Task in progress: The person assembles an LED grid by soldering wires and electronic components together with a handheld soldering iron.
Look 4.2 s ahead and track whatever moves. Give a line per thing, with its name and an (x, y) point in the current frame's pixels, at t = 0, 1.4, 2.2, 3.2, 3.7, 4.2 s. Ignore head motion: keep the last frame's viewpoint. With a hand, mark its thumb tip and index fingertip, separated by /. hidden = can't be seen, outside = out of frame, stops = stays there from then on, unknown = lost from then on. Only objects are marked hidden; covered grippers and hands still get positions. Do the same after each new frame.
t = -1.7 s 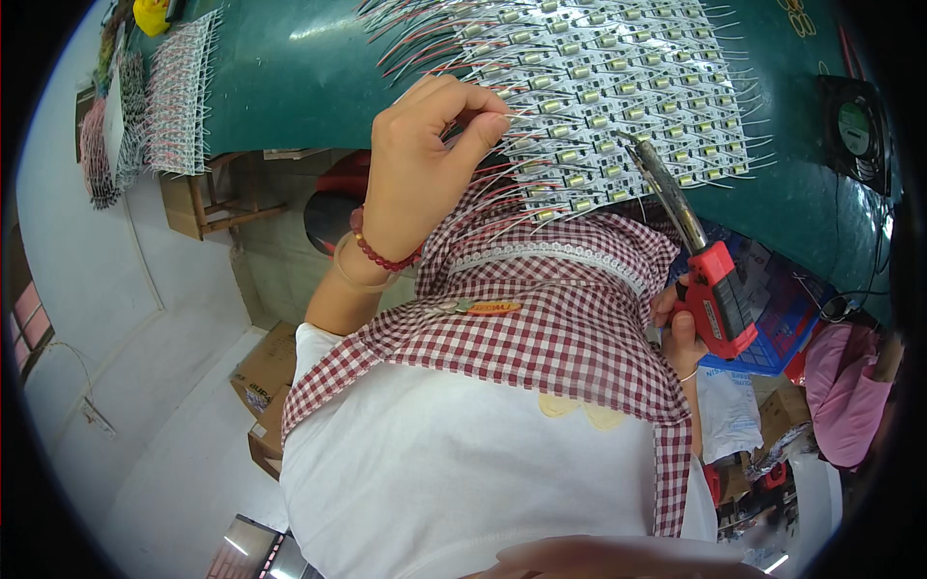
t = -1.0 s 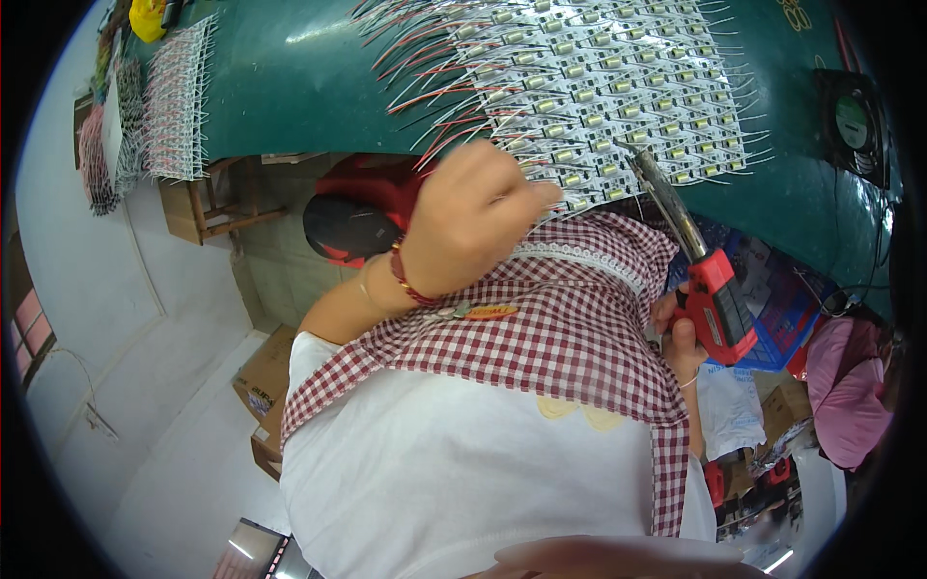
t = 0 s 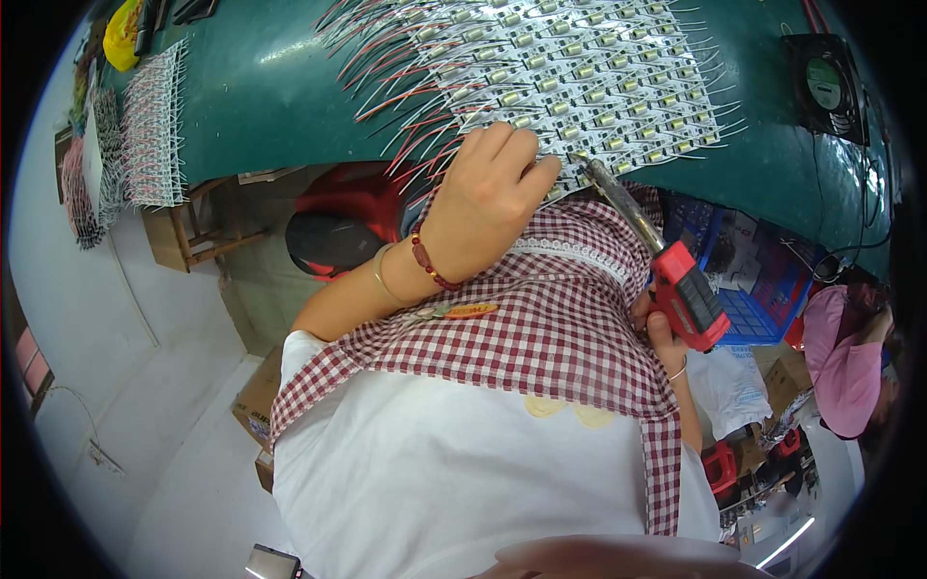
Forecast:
red soldering gun: (672, 265) (677, 276) (664, 282) (671, 288) (720, 258) (766, 210)
left hand: (529, 178)/(554, 166) (539, 180)/(554, 170) (544, 198)/(564, 184) (543, 200)/(563, 185) (492, 205)/(516, 187) outside
right hand: (647, 314)/(642, 299) (645, 326)/(643, 298) (629, 324)/(633, 317) (637, 331)/(640, 320) (694, 313)/(686, 260) (746, 264)/(725, 212)

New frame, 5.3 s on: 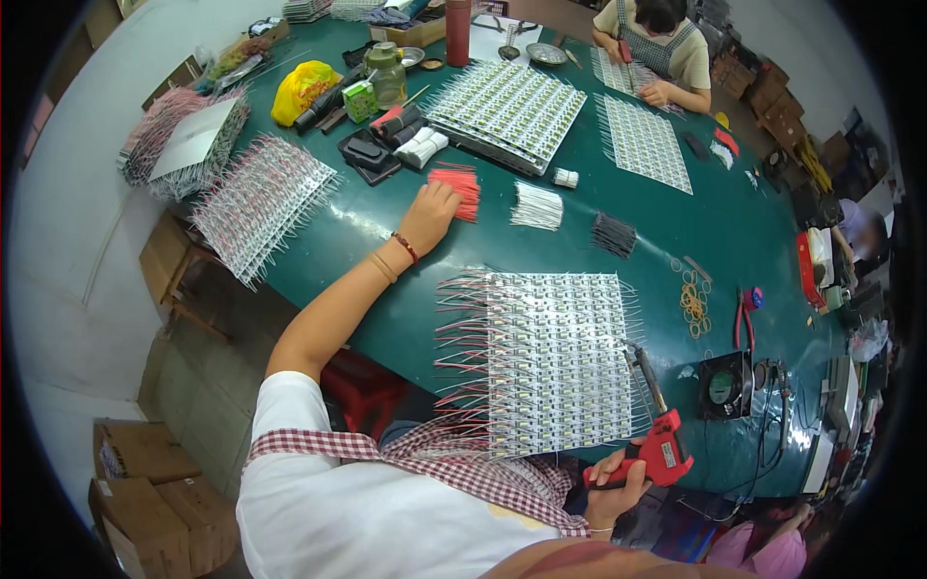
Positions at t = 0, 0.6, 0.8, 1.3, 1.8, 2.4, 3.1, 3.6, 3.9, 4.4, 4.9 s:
red soldering gun: (662, 433) (669, 425) (672, 425) (628, 332) (596, 334) (602, 337) (598, 354) (598, 354) (592, 355) (609, 360) (595, 372)
small bunch of red wires: hidden (466, 221) (469, 228) (528, 282) (529, 289) (530, 295) (531, 302) hidden hidden hidden (534, 314)
left hand: (454, 208)/(456, 203) (465, 220)/(473, 218) (470, 225)/(477, 222) (511, 278)/(525, 277) (514, 288)/(524, 283) (517, 291)/(521, 287) (518, 305)/(525, 298) (516, 303)/(525, 298) (516, 303)/(525, 298) (516, 302)/(523, 298) (517, 316)/(527, 310)
right hand: (646, 461)/(640, 441) (650, 455)/(644, 433) (655, 455)/(648, 431) (617, 366)/(613, 352) (582, 363)/(578, 361) (586, 368)/(586, 359) (583, 385)/(582, 379) (586, 384)/(576, 398) (582, 385)/(575, 393) (591, 391)/(594, 379) (581, 402)/(575, 412)

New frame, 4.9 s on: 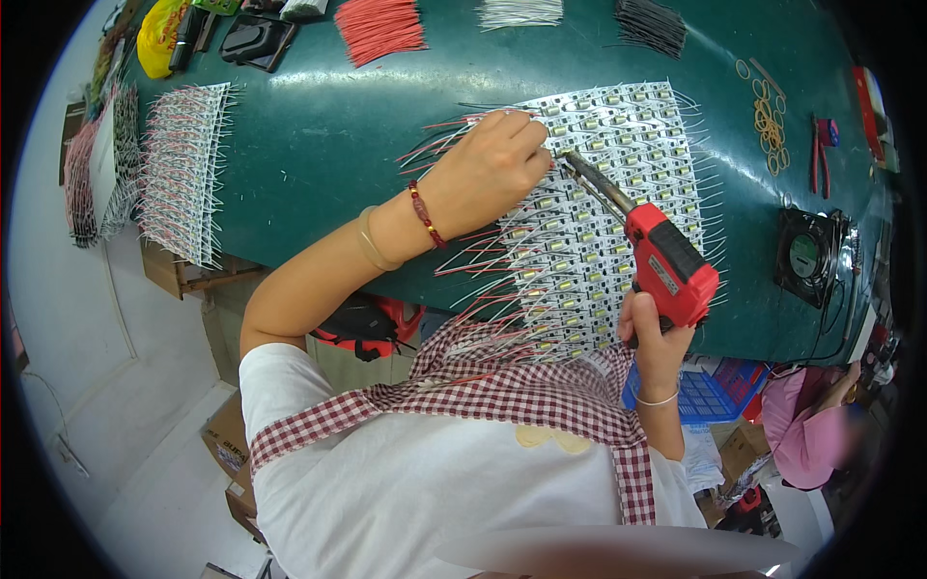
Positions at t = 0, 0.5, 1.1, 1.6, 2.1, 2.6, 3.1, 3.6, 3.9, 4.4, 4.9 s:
red soldering gun: (656, 240) (671, 246) (668, 266) (654, 266) (670, 273) (664, 290) (650, 290) (657, 297) (660, 313) (649, 314) (663, 325)
small bunch of red wires: (553, 162) (555, 172) (557, 184) (559, 180) (561, 186) (563, 192) (565, 198) (568, 211) (570, 219) (572, 220) (573, 230)
left hand: (530, 171)/(542, 158) (529, 169)/(539, 157) (535, 190)/(545, 178) (539, 192)/(551, 180) (534, 190)/(546, 179) (541, 206)/(551, 196) (547, 212)/(553, 200) (544, 212)/(555, 201) (541, 234)/(549, 223) (549, 233)/(560, 220) (553, 234)/(560, 224)
right hand: (640, 289)/(633, 298) (646, 300)/(649, 268) (643, 319)/(645, 287) (631, 317)/(635, 293) (645, 325)/(649, 290) (639, 338)/(639, 322) (618, 339)/(620, 334) (628, 348)/(635, 312) (631, 361)/(637, 325) (618, 360)/(623, 336) (631, 373)/(639, 330)

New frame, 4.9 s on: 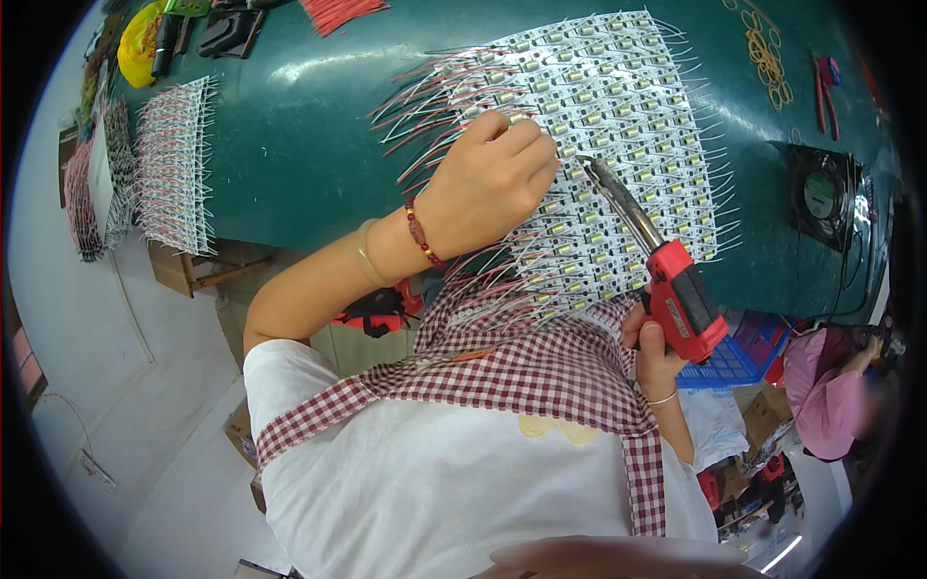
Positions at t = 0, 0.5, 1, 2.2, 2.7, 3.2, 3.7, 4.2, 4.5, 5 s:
red soldering gun: (674, 272) (658, 281) (666, 284) (666, 302) (668, 311) (661, 312) (664, 311) (670, 319) (660, 319) (660, 318)
left hand: (540, 176)/(546, 165) (543, 192)/(554, 183) (538, 190)/(551, 182) (546, 208)/(553, 201) (549, 230)/(562, 219) (545, 226)/(561, 213) (544, 228)/(558, 215) (552, 242)/(579, 227) (550, 245)/(558, 233) (542, 236)/(558, 225)
right hand: (642, 327)/(648, 280) (622, 331)/(629, 300) (635, 336)/(641, 292) (635, 351)/(638, 311) (638, 359)/(638, 320) (632, 358)/(627, 341) (632, 360)/(637, 318) (638, 369)/(643, 321) (629, 364)/(626, 346) (630, 365)/(625, 334)

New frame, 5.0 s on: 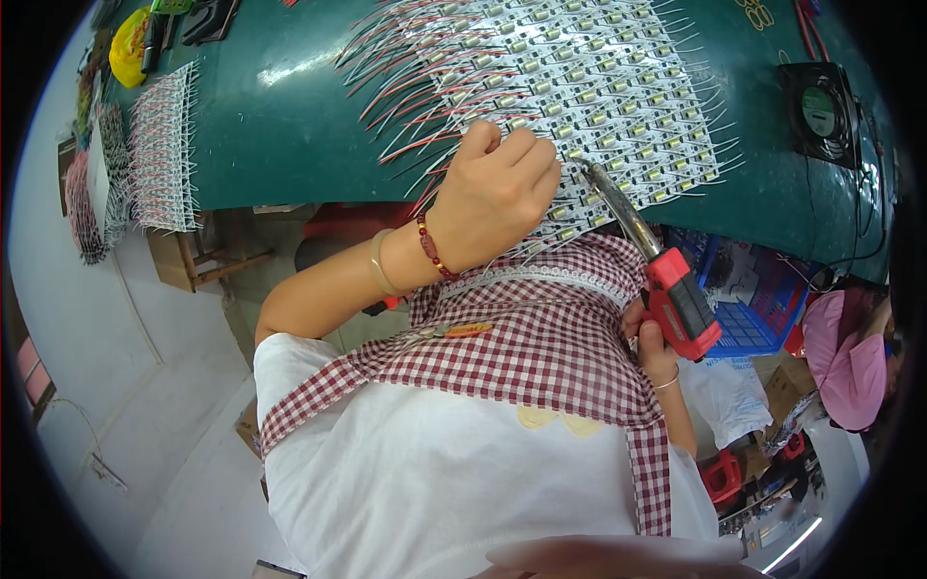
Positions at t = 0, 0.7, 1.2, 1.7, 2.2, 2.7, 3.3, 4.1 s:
red soldering gun: (671, 275) (675, 268) (679, 271) (664, 277) (662, 277) (670, 276) (675, 274) (750, 215)
left hand: (533, 182)/(549, 169) (537, 176)/(535, 173) (525, 171)/(549, 157) (533, 190)/(547, 177) (538, 194)/(538, 181) (531, 189)/(548, 171) (536, 194)/(545, 175) outside
right hand: (641, 326)/(634, 295) (643, 319)/(635, 305) (652, 326)/(644, 293) (633, 322)/(630, 321) (630, 322)/(629, 320) (644, 327)/(633, 316) (640, 323)/(634, 312) (738, 265)/(717, 221)

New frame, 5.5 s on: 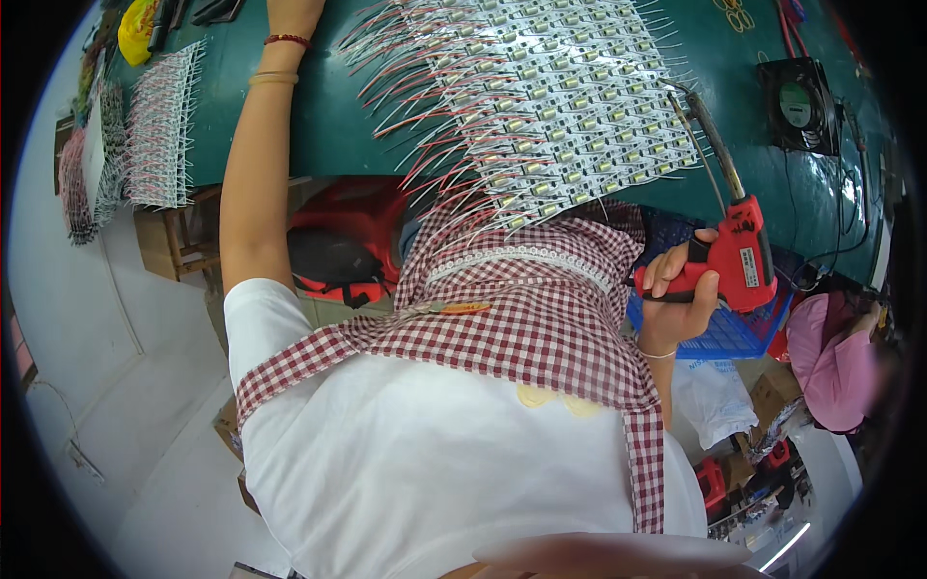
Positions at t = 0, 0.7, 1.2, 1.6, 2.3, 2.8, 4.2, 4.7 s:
red soldering gun: (739, 232) (715, 254) (659, 277) (656, 284) (659, 287) (662, 292) (687, 291) (755, 71)
left hand: outside (522, 176)/(538, 168) (531, 193)/(552, 181) (531, 194)/(549, 181) (530, 193)/(549, 181) (537, 209)/(555, 197) (536, 213)/(554, 199) (522, 193)/(503, 186)
right hand: (721, 275)/(702, 227) (698, 304)/(684, 255) (635, 325)/(635, 294) (623, 328)/(619, 315) (628, 333)/(621, 324) (634, 334)/(626, 322) (661, 334)/(655, 289) (752, 113)/(728, 76)

